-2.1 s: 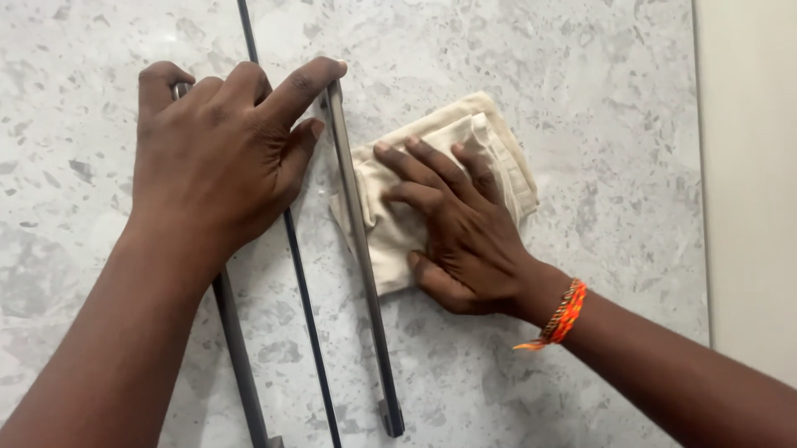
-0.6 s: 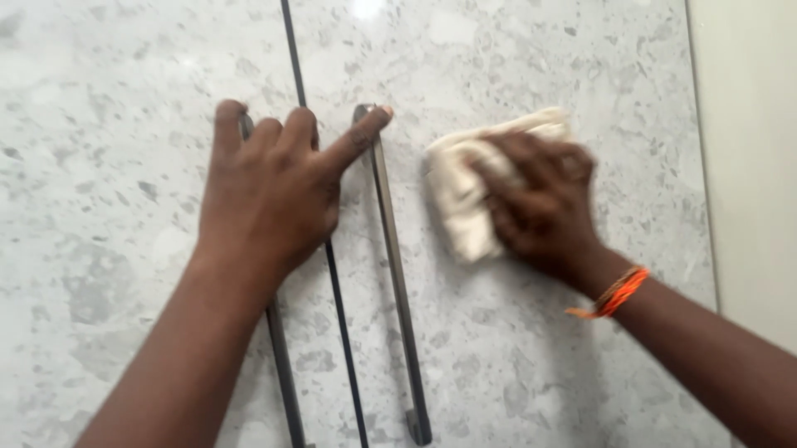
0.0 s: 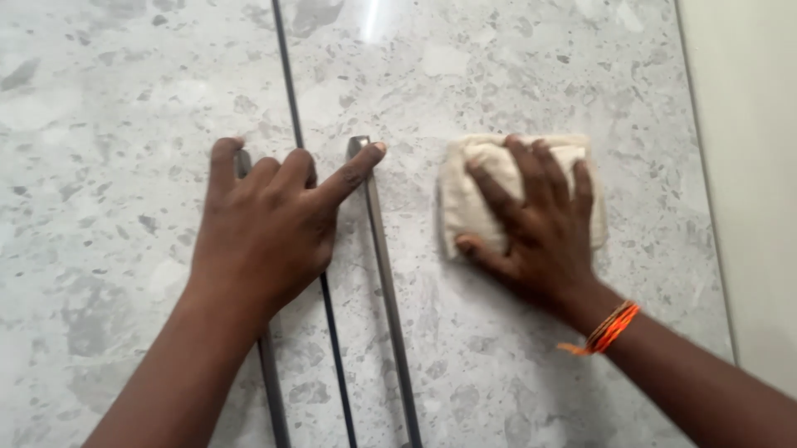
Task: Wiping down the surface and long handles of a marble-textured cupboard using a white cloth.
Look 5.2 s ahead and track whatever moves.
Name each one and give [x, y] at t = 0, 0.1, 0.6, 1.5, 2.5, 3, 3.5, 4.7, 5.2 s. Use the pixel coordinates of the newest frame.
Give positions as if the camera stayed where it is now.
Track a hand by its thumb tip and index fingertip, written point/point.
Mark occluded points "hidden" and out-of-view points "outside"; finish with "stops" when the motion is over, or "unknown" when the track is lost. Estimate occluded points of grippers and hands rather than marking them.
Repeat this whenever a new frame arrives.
white cloth: [521, 199] [598, 176] [622, 176] [645, 185] [565, 227] [594, 222] [501, 272] [523, 313] [481, 294]
left hand: [320, 198]/[376, 148] [320, 198]/[372, 149] [313, 195]/[367, 145] [313, 243]/[366, 179] [325, 253]/[367, 208] [326, 251]/[362, 209] [324, 257]/[366, 211] stops
right hand: [465, 230]/[488, 155] [543, 189]/[577, 127] [569, 189]/[596, 134] [605, 219]/[612, 153] [520, 264]/[519, 206] [540, 233]/[557, 184] [457, 322]/[449, 257] [468, 363]/[470, 291] [423, 324]/[439, 256]

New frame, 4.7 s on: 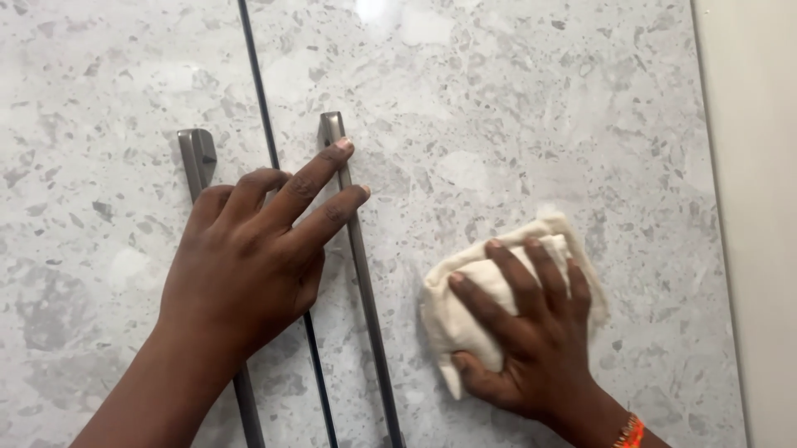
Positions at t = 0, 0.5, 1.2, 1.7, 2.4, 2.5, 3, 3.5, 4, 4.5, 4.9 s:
white cloth: [511, 302] [467, 282] [459, 280] [460, 302] [445, 303] [443, 301] [445, 308] [433, 309] [392, 302] [402, 288] [369, 215]
left hand: [306, 238]/[350, 193] [306, 242]/[346, 196] [310, 240]/[354, 195] [302, 233]/[313, 198] [352, 331]/[336, 295] [352, 321]/[342, 297] [354, 334]/[338, 304] [322, 307]/[317, 322] [311, 291]/[298, 235] [345, 297]/[331, 275] [346, 203]/[303, 197]
right hand: [453, 354]/[456, 280] [406, 314]/[423, 243] [387, 326]/[399, 252] [415, 326]/[402, 263] [395, 325]/[406, 266] [393, 325]/[408, 289] [389, 331]/[379, 305] [396, 316]/[387, 293] [390, 314]/[381, 259] [399, 292]/[447, 222] [373, 209]/[414, 195]

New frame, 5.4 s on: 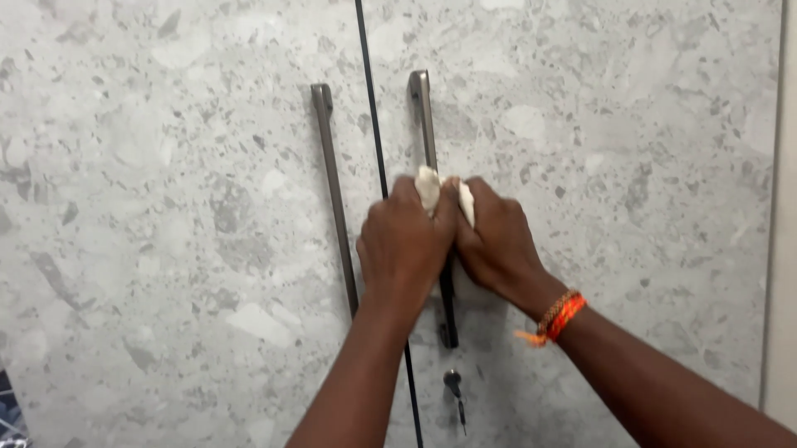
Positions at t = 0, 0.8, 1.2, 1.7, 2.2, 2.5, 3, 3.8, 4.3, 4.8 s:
white cloth: [448, 205] [455, 255] [451, 252] [440, 255] [448, 265] [455, 271] [448, 227] [442, 225] [432, 254] [438, 257]
left hand: [456, 180]/[423, 205] [451, 227]/[423, 235] [450, 224]/[418, 230] [424, 211]/[408, 230] [424, 220]/[414, 231] [431, 222]/[417, 237] [418, 174]/[410, 199] [413, 180]/[408, 197] [411, 232]/[405, 246] [430, 265]/[409, 257]
right hand: [453, 201]/[464, 199] [455, 242]/[468, 243] [451, 236]/[466, 242] [443, 241]/[456, 237] [444, 251]/[462, 249] [451, 266]/[448, 271] [462, 191]/[443, 205] [448, 184]/[444, 206] [437, 225]/[441, 241] [441, 219]/[439, 230]

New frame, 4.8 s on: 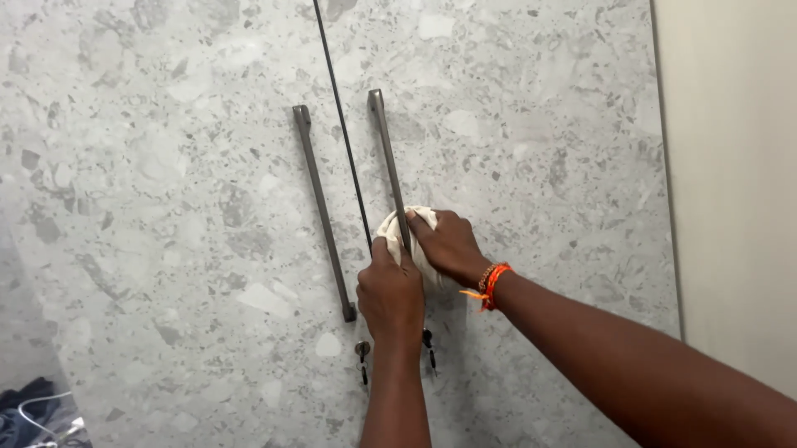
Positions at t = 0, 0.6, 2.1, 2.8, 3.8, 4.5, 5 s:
white cloth: [410, 243] [414, 245] [397, 185] [408, 182] [403, 155] [401, 147] [399, 140]
left hand: [402, 249]/[387, 244] [397, 221]/[386, 228] [389, 186]/[378, 194] [392, 163]/[388, 168] [384, 132]/[376, 142] [374, 102]/[368, 117] [378, 119]/[373, 127]
right hand: [410, 213]/[411, 222] [413, 230]/[431, 245] [398, 169]/[418, 180] [413, 162]/[431, 170] [411, 118]/[429, 131] [409, 119]/[431, 129] [394, 106]/[407, 117]

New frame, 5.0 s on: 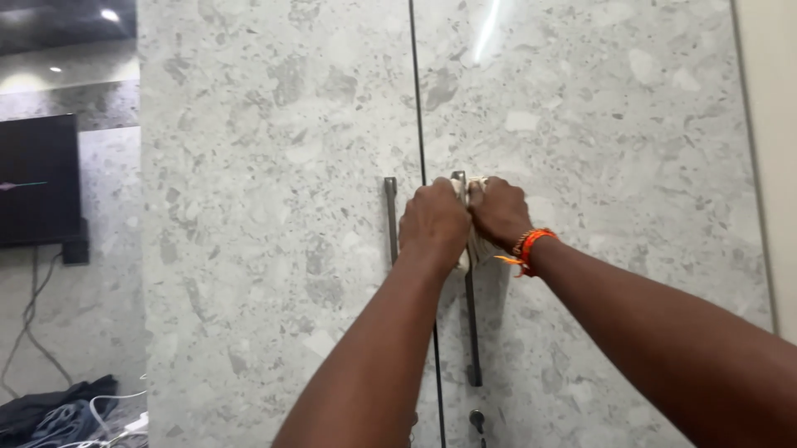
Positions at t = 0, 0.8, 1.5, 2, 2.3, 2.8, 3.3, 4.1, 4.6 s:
white cloth: [472, 217] [473, 220] [476, 229] [471, 238] [478, 257] [474, 265] [478, 288] [483, 295] [474, 295]
left hand: [457, 197]/[451, 203] [451, 203]/[450, 205] [462, 207]/[452, 208] [452, 219]/[445, 228] [459, 228]/[450, 233] [468, 253]/[455, 266] [459, 266]/[452, 267] [458, 266]/[457, 266] [467, 277]/[457, 278]
right hand: [470, 184]/[481, 195] [478, 188]/[493, 198] [487, 208]/[503, 215] [476, 218]/[492, 221] [490, 248]/[506, 252] [475, 241]/[491, 246] [492, 281]/[507, 280] [495, 294]/[510, 286] [479, 260]/[492, 266]

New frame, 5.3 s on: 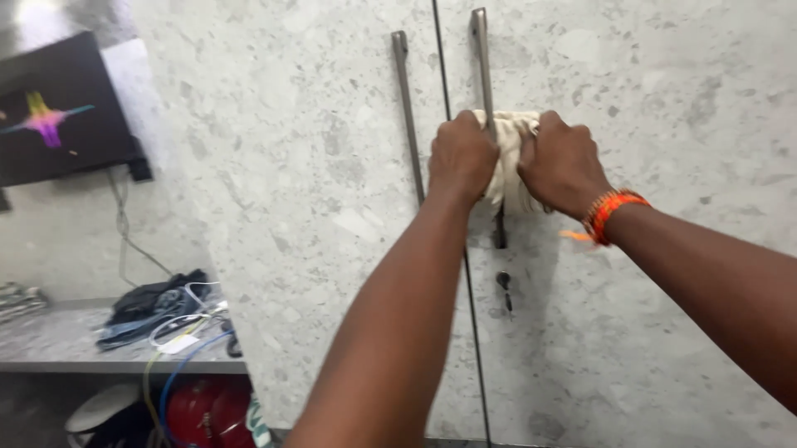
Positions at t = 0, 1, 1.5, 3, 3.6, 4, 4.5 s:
white cloth: [511, 157] [504, 144] [499, 141] [493, 106] [502, 111] [496, 108] [510, 127]
left hand: [487, 132]/[477, 133] [487, 131]/[482, 133] [484, 117]/[476, 123] [484, 100]/[479, 110] [483, 83]/[480, 91] [485, 100]/[480, 111] [492, 105]/[487, 112]
right hand: [524, 138]/[544, 140] [513, 118]/[532, 127] [513, 127]/[533, 123] [501, 75]/[516, 81] [518, 98]/[537, 100] [507, 79]/[526, 90] [525, 123]/[543, 125]

